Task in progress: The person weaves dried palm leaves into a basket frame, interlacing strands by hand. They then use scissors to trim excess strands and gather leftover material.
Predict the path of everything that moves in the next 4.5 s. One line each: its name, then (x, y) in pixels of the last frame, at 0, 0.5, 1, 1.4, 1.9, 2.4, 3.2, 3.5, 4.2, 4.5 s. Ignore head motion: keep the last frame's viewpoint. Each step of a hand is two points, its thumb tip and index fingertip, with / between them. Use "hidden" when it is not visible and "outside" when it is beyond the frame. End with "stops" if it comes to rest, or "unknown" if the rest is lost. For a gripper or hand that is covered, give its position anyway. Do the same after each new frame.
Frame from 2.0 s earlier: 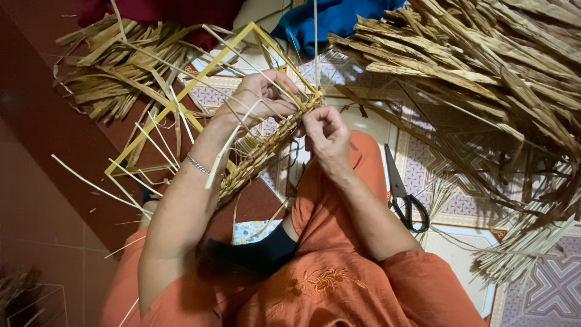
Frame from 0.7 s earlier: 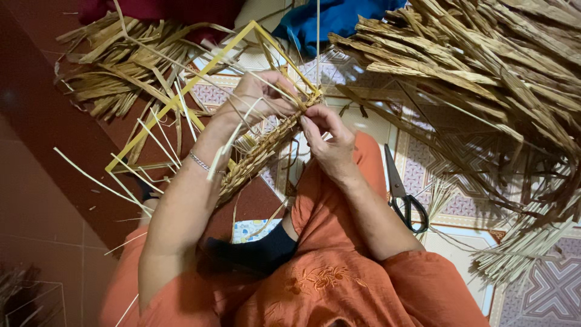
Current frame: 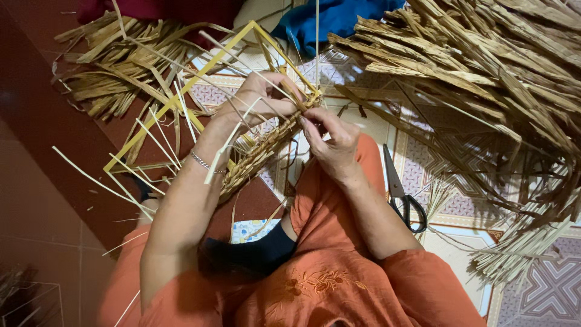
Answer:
woven basket on yellow frame: (231, 123) (233, 122) (233, 122) (233, 120) (238, 122) (225, 140) (206, 104) (199, 110) stops
thin leaf strand offcuts: hidden hidden hidden hidden hidden hidden hidden hidden (283, 175) (293, 160)
left hand: (298, 108)/(300, 99) (296, 106)/(302, 94) (297, 97)/(301, 97) (295, 87)/(299, 101) (260, 60)/(256, 32) (226, 226)/(218, 212) (142, 112)/(116, 123) (255, 150)/(256, 143) (293, 146)/(298, 140) (313, 156)/(306, 131)
right hand: (304, 118)/(307, 113) (317, 126)/(317, 125) (342, 151)/(336, 129) (311, 127)/(316, 129) (340, 117)/(336, 116) (315, 92)/(308, 86) (309, 120)/(308, 116) (312, 126)/(311, 113) (397, 208)/(410, 195) (392, 207)/(406, 197)

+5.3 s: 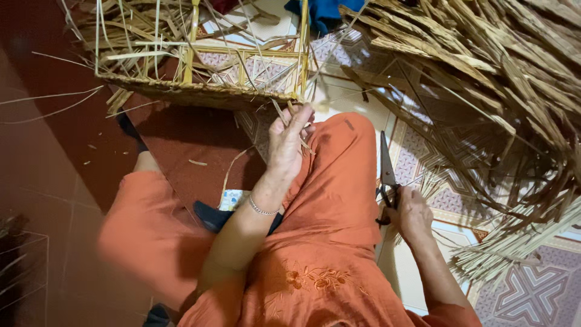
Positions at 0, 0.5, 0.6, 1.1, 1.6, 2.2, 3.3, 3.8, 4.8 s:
woven basket on yellow frame: (202, 62) (202, 62) (202, 62) (202, 62) (202, 62) (202, 62) (202, 62) (227, 65) (166, 76)
black-handled scissors: (389, 182) (404, 177) (412, 181) (359, 148) (341, 123) (340, 123) (343, 134) (336, 116) (277, 110)
thin leaf strand offcuts: (295, 132) (282, 143) (281, 143) (275, 150) (273, 149) (265, 159) (252, 183) stops
left hand: (304, 108)/(306, 109) (297, 124)/(303, 124) (287, 119)/(295, 121) (278, 118)/(287, 130) (279, 124)/(289, 135) (277, 125)/(278, 128) (226, 137)/(209, 125) (147, 79)/(138, 83) (77, 111)/(104, 110)
right hand: (389, 210)/(400, 193) (405, 197)/(418, 176) (408, 193)/(414, 176) (385, 157)/(366, 143) (365, 127)/(346, 123) (363, 130)/(348, 119) (378, 144)/(358, 126) (382, 118)/(357, 124) (296, 134)/(306, 96)

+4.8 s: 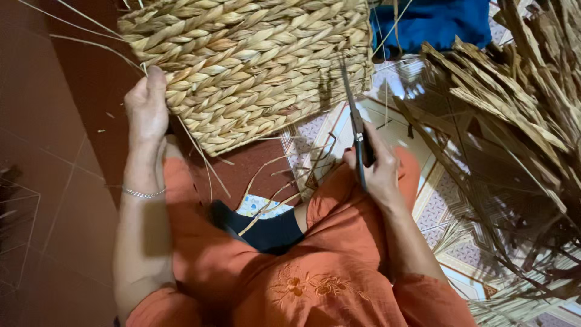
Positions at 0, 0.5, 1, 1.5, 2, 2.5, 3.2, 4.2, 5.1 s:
woven basket on yellow frame: (250, 64) (248, 71) (251, 73) (256, 73) (255, 72) (254, 70) (261, 69) (255, 69) (266, 73)
black-handled scissors: (358, 129) (353, 128) (351, 131) (352, 125) (353, 127) (357, 119) (358, 123) (357, 116) (345, 109)
left hand: (155, 69)/(173, 76) (152, 90)/(170, 92) (169, 99)/(171, 98) (175, 102)/(178, 99) (174, 101)/(178, 99) (168, 94)/(174, 95) (177, 97)/(180, 94) (185, 105)/(189, 101) (201, 110)/(193, 89)
right hand: (346, 154)/(366, 121) (356, 156)/(365, 125) (357, 157)/(358, 127) (354, 150)/(356, 117) (356, 153)/(361, 124) (361, 148)/(365, 115) (362, 150)/(366, 119) (366, 140)/(365, 106) (352, 137)/(355, 106)

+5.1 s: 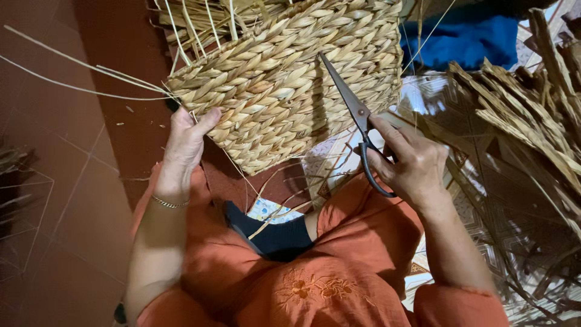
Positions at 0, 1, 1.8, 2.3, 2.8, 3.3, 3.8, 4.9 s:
black-handled scissors: (363, 121) (372, 111) (372, 111) (335, 127) (331, 124) (341, 121) (339, 114) (330, 104)
left hand: (219, 111)/(213, 89) (226, 114)/(225, 93) (212, 108)/(217, 89) (200, 96)/(216, 82) (198, 97)/(212, 78) (195, 95)/(210, 79) (195, 96)/(212, 79) (206, 92)/(208, 67)
right hand: (367, 148)/(374, 119) (388, 124)/(382, 97) (382, 131)/(385, 102) (341, 157)/(345, 123) (333, 154)/(341, 119) (347, 152)/(354, 118) (341, 141)/(348, 109) (334, 132)/(341, 104)

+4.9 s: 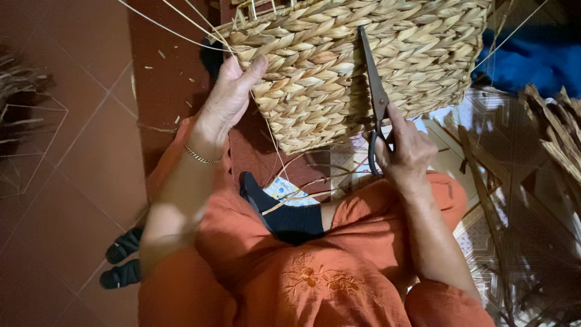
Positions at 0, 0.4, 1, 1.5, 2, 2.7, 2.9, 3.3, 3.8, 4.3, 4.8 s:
woven basket on yellow frame: (354, 64) (355, 63) (351, 69) (342, 66) (348, 67) (354, 67) (356, 68) (359, 68) (359, 68) (375, 67) (375, 71)
black-handled scissors: (379, 103) (380, 105) (380, 112) (403, 133) (376, 156) (348, 138) (346, 139) (343, 135) (344, 139) (358, 144) (352, 149)
left hand: (266, 60)/(271, 36) (275, 67)/(272, 41) (274, 71)/(273, 43) (271, 75)/(260, 35) (278, 83)/(266, 40) (282, 95)/(276, 52) (282, 95)/(274, 51) (286, 95)/(278, 52) (286, 96)/(276, 53) (285, 96)/(292, 79) (287, 98)/(293, 79)
right hand: (375, 131)/(392, 105) (367, 135)/(393, 107) (368, 136)/(388, 112) (388, 163)/(418, 134) (370, 181)/(387, 148) (352, 162)/(358, 129) (351, 163)/(356, 128) (348, 161)/(354, 128) (350, 159)/(353, 130) (361, 168)/(370, 134) (359, 171)/(362, 140)

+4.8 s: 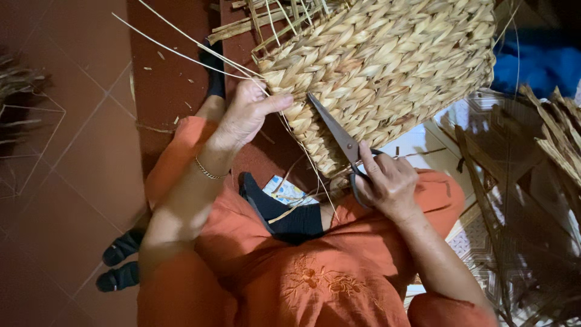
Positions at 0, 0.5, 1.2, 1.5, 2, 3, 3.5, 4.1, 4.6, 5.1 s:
woven basket on yellow frame: (377, 73) (349, 64) (337, 69) (344, 66) (355, 60) (125, 3) (131, 37) (143, 43) stops
black-handled scissors: (352, 151) (441, 143) (439, 144) (439, 143) (437, 145) (430, 144) (422, 140) (435, 151) (459, 239) (465, 227)
small pile of dried leaves: (277, 15) (277, 15) (277, 15) (277, 15) (277, 15) (277, 15) (277, 15) (277, 15) outside outside
left hand: (288, 99)/(294, 79) (262, 56)/(273, 57) (279, 104)/(282, 91) (285, 88)/(291, 81) (305, 67)/(310, 67) (78, 24)/(90, 24) (108, 84)/(110, 97) (287, 78)/(327, 62) (301, 60)/(332, 20) (310, 13)/outside
right hand: (358, 173)/(362, 142) (445, 151)/(424, 162) (448, 146)/(427, 150) (449, 146)/(426, 152) (444, 146)/(427, 153) (432, 146)/(420, 153) (422, 139)/(415, 150) (425, 168)/(435, 156) (452, 236)/(472, 225) (449, 221)/(482, 215)

